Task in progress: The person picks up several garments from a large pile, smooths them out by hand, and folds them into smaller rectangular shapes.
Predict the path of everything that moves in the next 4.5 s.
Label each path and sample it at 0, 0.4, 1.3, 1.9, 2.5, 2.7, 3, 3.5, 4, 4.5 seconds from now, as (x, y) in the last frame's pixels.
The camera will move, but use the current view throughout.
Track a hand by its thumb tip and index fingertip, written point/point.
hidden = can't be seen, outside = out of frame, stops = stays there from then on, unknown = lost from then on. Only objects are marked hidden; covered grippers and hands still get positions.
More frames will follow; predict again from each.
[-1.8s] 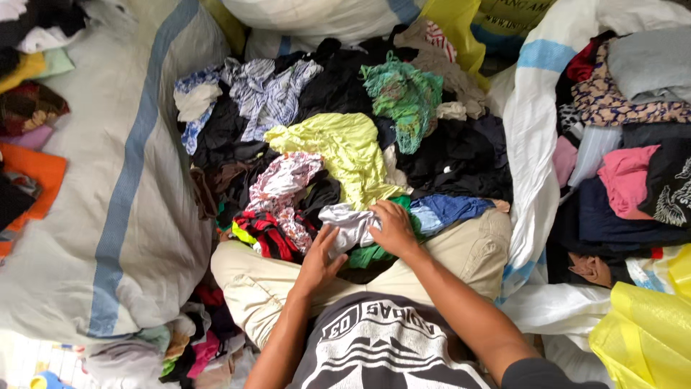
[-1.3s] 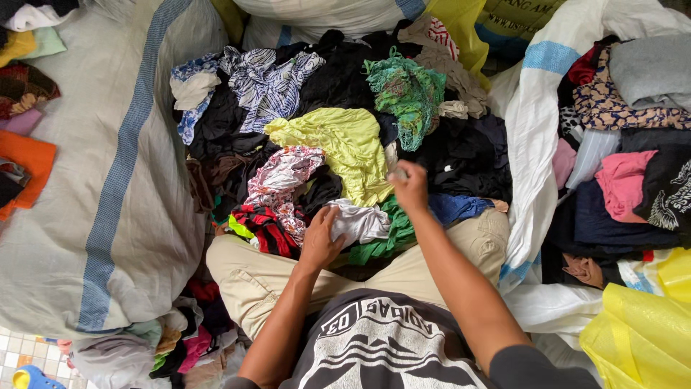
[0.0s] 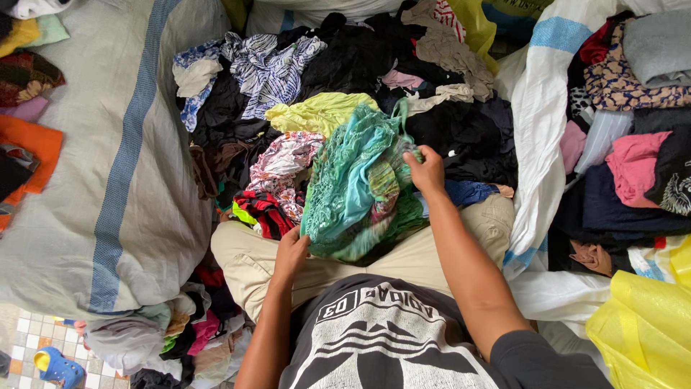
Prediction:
green patterned camisole: (358, 184) (362, 178) (361, 178) (353, 184) (337, 189) (339, 188) (353, 162) outside (365, 100) (370, 125)
left hand: (312, 242)/(316, 239) (332, 199)/(328, 189) (354, 227)/(351, 222) (308, 213)/(324, 217) (213, 202)/(206, 173) (233, 200)/(217, 176) unknown
right hand: (400, 150)/(413, 144) (334, 233)/(330, 223) (371, 223)/(376, 217) (382, 183)/(387, 155) (382, 184)/(384, 182) (384, 208)/(377, 198) (441, 129)/(430, 121) outside (458, 161)/(460, 163) (491, 195)/(480, 184)

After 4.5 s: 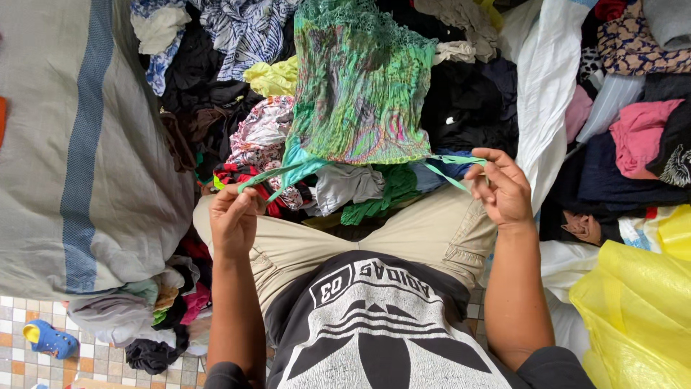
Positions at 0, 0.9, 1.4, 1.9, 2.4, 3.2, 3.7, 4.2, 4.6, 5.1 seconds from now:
green patterned camisole: (360, 89) (362, 102) (347, 96) (354, 122) (328, 119) (331, 122) (330, 154) (332, 151) (339, 150) (329, 146)
left hand: (247, 199)/(253, 195) (318, 225)/(326, 227) (337, 217)/(338, 217) (320, 270)/(317, 277) (297, 268)/(299, 268) (278, 278)/(283, 277) (326, 233)/(312, 201) (336, 216)/(346, 193) (324, 149)/(324, 152) (320, 160)/(311, 160)
right hand: (489, 169)/(477, 156) (433, 217)/(433, 184) (369, 192)/(365, 171) (426, 98)/(425, 100) (328, 93)/(332, 58) (333, 210)/(293, 195) (341, 194)/(335, 180) (350, 183)/(355, 159) (365, 180)/(397, 147) (345, 152)/(355, 158)

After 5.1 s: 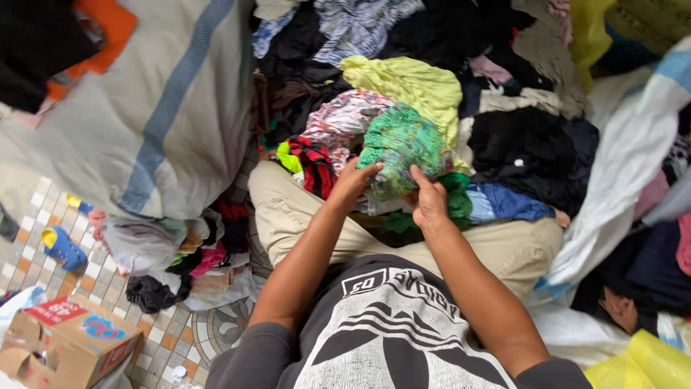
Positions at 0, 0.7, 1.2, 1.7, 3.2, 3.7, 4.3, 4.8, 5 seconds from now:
green patterned camisole: (399, 151) (366, 165) (340, 141) (302, 141) outside outside hidden hidden hidden
pink floral tank top: (343, 119) (343, 119) (343, 119) (343, 119) (343, 119) (343, 119) (343, 119) (352, 123) (360, 126)
left hand: (389, 161)/(377, 159) (350, 164)/(342, 162) (302, 125)/(314, 120) (255, 132)/(278, 115) (307, 179)/(274, 169) (299, 190)/(267, 172) (298, 185)/(262, 164) (330, 162)/(304, 153) (332, 148)/(326, 150)
right hand: (413, 162)/(417, 171) (372, 188)/(388, 169) (375, 171)/(382, 131) (332, 180)/(326, 168) outside (253, 58)/(254, 57) (404, 131)/(420, 108) (382, 142)/(385, 113) (406, 128)/(401, 122)

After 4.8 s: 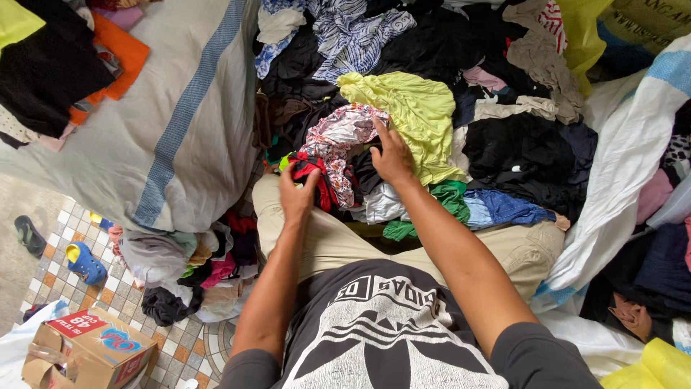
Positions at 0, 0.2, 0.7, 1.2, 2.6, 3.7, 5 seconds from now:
pink floral tank top: (341, 135) (348, 137) (434, 163) (440, 171) (381, 130) (388, 127) (390, 129)
left hand: (323, 172)/(300, 165) (325, 159)/(320, 161) (342, 149)/(328, 134) (481, 202)/(503, 152) (397, 183)/(382, 148) (432, 182)/(454, 165) (348, 157)/(344, 147)
right hand: (372, 152)/(374, 125) (394, 137)/(389, 132) (590, 182)/(608, 173) (564, 229)/(537, 201) (448, 228)/(453, 222) (472, 179)/(473, 180) (512, 192)/(512, 188)

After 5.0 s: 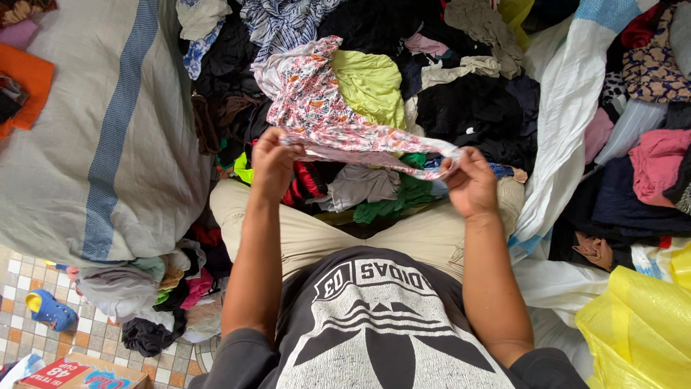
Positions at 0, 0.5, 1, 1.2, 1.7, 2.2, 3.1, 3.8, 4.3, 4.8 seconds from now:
pink floral tank top: (329, 113) (354, 194) (378, 108) (383, 119) (383, 118) (393, 127) (394, 125) (398, 135) (400, 201) outside
left hand: (294, 149)/(287, 140) outside (310, 12)/outside (332, 133)/(316, 125) (344, 198)/(335, 195) (307, 186)/(304, 186) (294, 192)/(296, 195) (314, 221)/(312, 204) (173, 230)/(172, 199) outside
right hand: (462, 156)/(462, 152) (583, 192)/(572, 187) (450, 5)/outside (442, 84)/(448, 73) (435, 178)/(447, 158) (508, 191)/(518, 181) (502, 202)/(506, 188) (550, 204)/(563, 184) unknown

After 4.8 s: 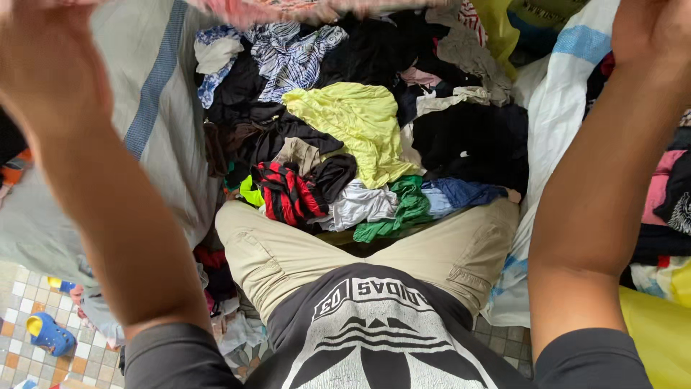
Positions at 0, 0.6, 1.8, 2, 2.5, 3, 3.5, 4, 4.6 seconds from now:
pink floral tank top: (313, 9) (360, 130) (369, 171) (368, 167) (379, 148) (390, 188) (374, 77) (373, 177) (369, 163)
left hand: (98, 2)/outside (267, 214)/(275, 202) (255, 270)/(267, 259) (280, 268)/(289, 255) (341, 246)/(358, 216) (331, 163)/(331, 155) (114, 62)/(128, 48) (267, 251)/(273, 242) (280, 172)/(274, 161)
right hand: outside (480, 187)/(470, 176) (519, 257)/(502, 240) (491, 254)/(486, 227) (364, 232)/(362, 234) (632, 335)/(584, 318) (676, 90)/(658, 57) (507, 235)/(502, 227) (460, 145)/(466, 139)

